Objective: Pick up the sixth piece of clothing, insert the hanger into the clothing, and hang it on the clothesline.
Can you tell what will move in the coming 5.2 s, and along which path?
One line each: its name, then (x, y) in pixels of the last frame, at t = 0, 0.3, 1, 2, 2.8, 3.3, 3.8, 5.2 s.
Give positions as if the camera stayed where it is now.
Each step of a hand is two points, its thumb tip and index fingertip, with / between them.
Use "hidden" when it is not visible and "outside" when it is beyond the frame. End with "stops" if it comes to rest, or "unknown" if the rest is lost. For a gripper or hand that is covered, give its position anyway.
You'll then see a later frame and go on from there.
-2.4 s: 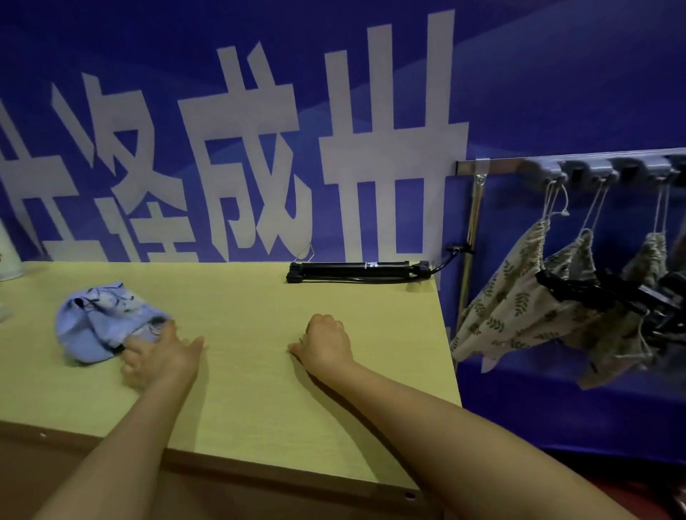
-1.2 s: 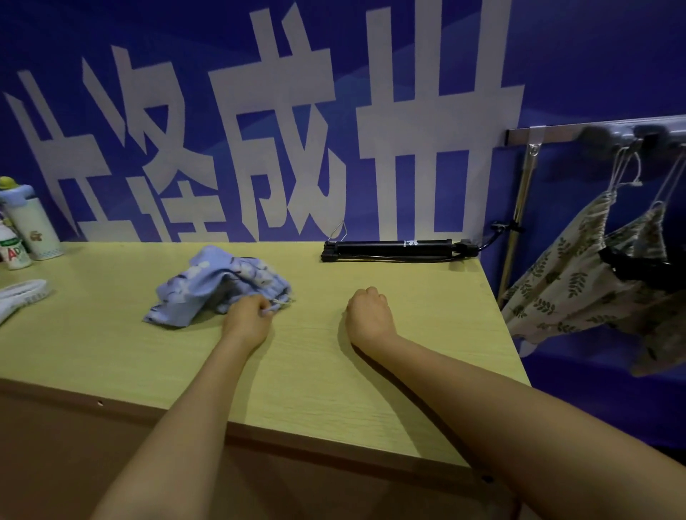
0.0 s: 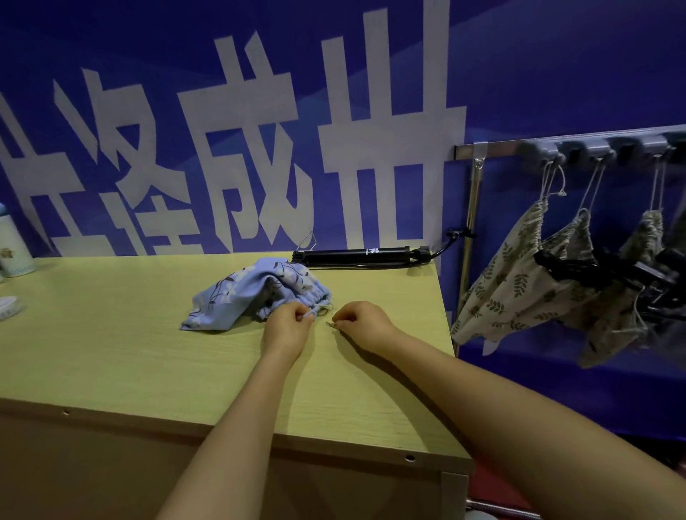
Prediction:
light blue floral drawstring bag: (255, 293) (253, 296) (267, 302) (321, 294) (318, 303) (326, 300) (328, 299) (300, 301)
black hand pump with hose: (361, 257) (361, 257) (361, 257) (361, 257) (361, 257) (360, 256) (362, 259) (369, 276)
left hand: (311, 313)/(305, 323) (324, 306)/(317, 318) (325, 278)/(328, 285) (313, 252)/(315, 213) (317, 281)/(318, 257) (321, 283)/(318, 261) (321, 284)/(318, 262) (319, 252)/(322, 216)
right hand: (339, 319)/(336, 320) (340, 323)/(337, 323) (349, 293)/(342, 294) (342, 297)/(344, 307) (375, 233)/(361, 229) (373, 264)/(368, 248) (378, 263)/(373, 251) (373, 282)/(367, 267)

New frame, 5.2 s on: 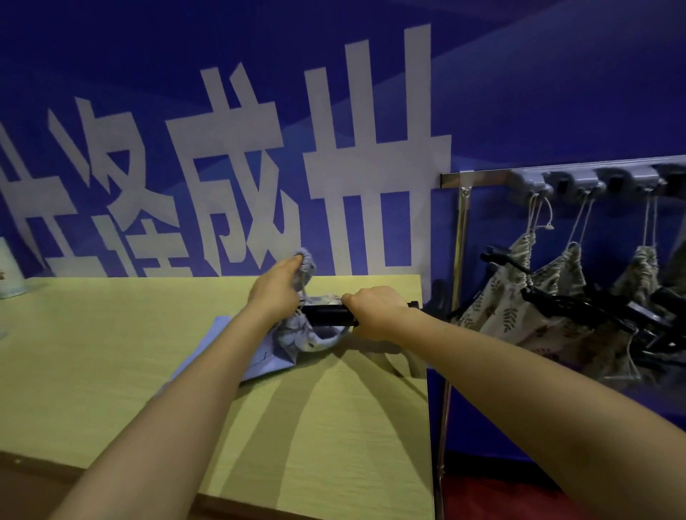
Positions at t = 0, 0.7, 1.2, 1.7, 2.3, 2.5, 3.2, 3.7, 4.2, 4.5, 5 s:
light blue floral drawstring bag: (268, 343) (306, 344) (334, 344) (337, 343) (341, 329) (342, 328) (514, 316) outside outside outside outside
black hand pump with hose: (345, 314) (372, 331) (394, 344) (394, 344) (423, 340) (424, 341) (608, 311) outside outside outside outside

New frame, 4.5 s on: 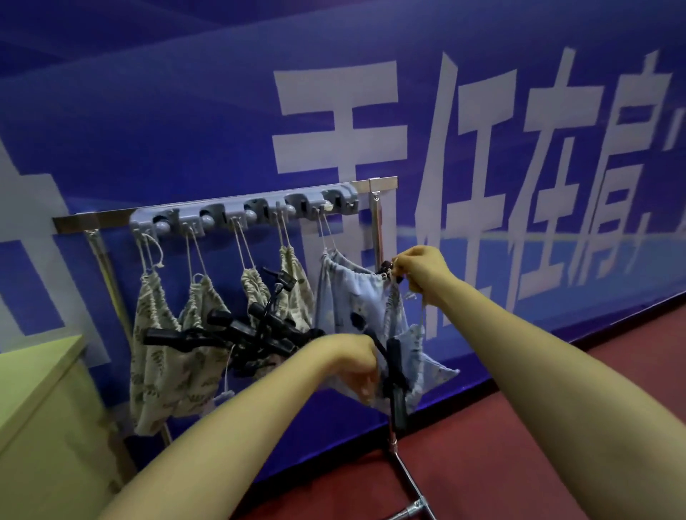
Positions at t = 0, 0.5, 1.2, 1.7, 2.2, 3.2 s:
light blue floral drawstring bag: (416, 365) (407, 333) (422, 361) (417, 377) (418, 409) (353, 279)
black hand pump with hose: (397, 381) (433, 351) (427, 403) (407, 422) (426, 449) (358, 294)
light blue floral drawstring bag: (352, 309) (353, 320) (322, 341) (315, 342) (299, 347) (302, 315)
black hand pump with hose: hidden (364, 273) (351, 290) (347, 290) (318, 283) (314, 309)
left hand: (367, 379)/(375, 390) (365, 280)/(358, 267) (315, 286)/(313, 293) (316, 298)/(311, 294) (281, 286)/(287, 291) (284, 310)/(290, 286)
right hand: (402, 270)/(397, 269) (393, 263)/(388, 263) (414, 289)/(414, 291) (400, 312)/(408, 316) (403, 330)/(413, 332) (349, 193)/(340, 194)

